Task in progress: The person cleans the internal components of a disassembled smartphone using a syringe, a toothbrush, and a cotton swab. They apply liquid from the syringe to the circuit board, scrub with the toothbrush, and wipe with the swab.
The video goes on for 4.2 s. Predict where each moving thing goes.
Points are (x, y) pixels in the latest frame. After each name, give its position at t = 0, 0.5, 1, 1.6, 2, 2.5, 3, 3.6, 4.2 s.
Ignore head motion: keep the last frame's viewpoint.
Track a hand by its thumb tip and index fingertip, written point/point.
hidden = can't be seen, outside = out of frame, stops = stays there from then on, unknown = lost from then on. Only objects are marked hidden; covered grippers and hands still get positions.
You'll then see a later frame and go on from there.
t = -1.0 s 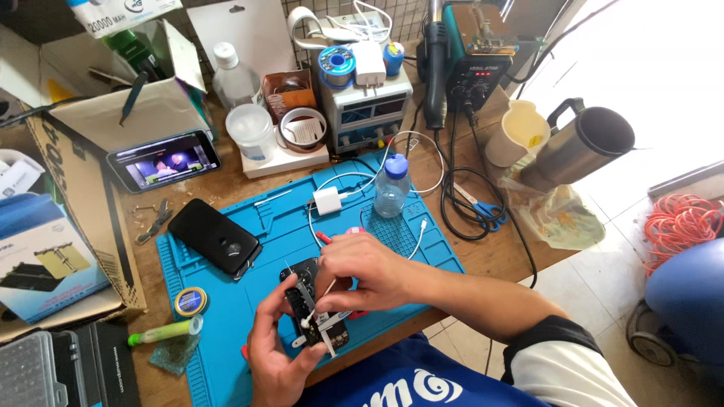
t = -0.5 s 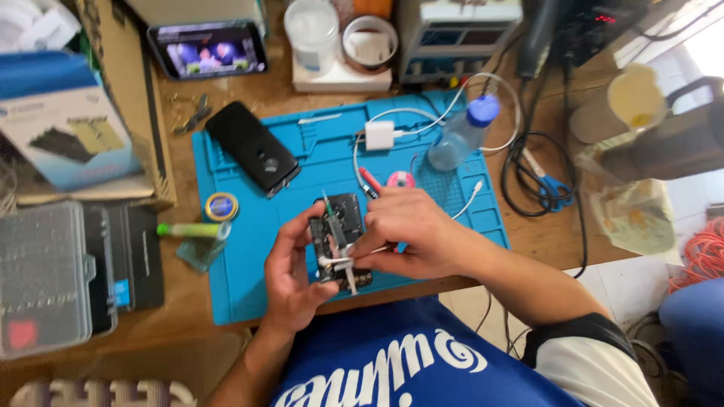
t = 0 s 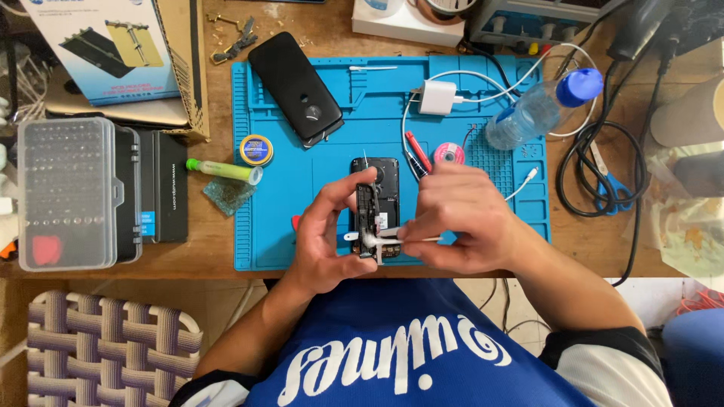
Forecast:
white cotton swab: (394, 240) (397, 221) (402, 224) (403, 222) (396, 222) (393, 226) (388, 232) (389, 236) (393, 226)
left hand: (375, 275)/(366, 174) (378, 259)/(366, 176) (385, 261)/(371, 178) (384, 261)/(372, 180) (374, 263)/(376, 180) (375, 262)/(377, 179) (372, 272)/(369, 182) (372, 274)/(366, 186) (375, 283)/(367, 191)
right hand: (396, 250)/(400, 244) (421, 221)/(409, 211) (426, 217)/(413, 210) (411, 216)/(415, 208) (410, 222)/(406, 211) (411, 223)/(401, 216) (400, 231)/(396, 223) (403, 231)/(397, 224) (409, 225)/(397, 216)

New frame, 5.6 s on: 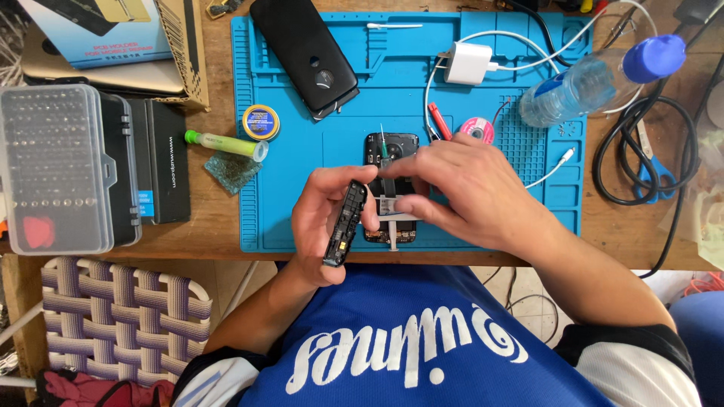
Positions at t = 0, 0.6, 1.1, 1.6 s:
black plastic phone speaker module: (345, 224) (402, 203) (399, 216) (379, 164)
left hand: (329, 276)/(367, 174) (417, 222)/(398, 178) (395, 232)/(380, 208) (291, 219)/(301, 191)
right hand: (397, 206)/(387, 175) (403, 230)/(431, 215) (422, 210)/(440, 215) (404, 157)/(424, 181)

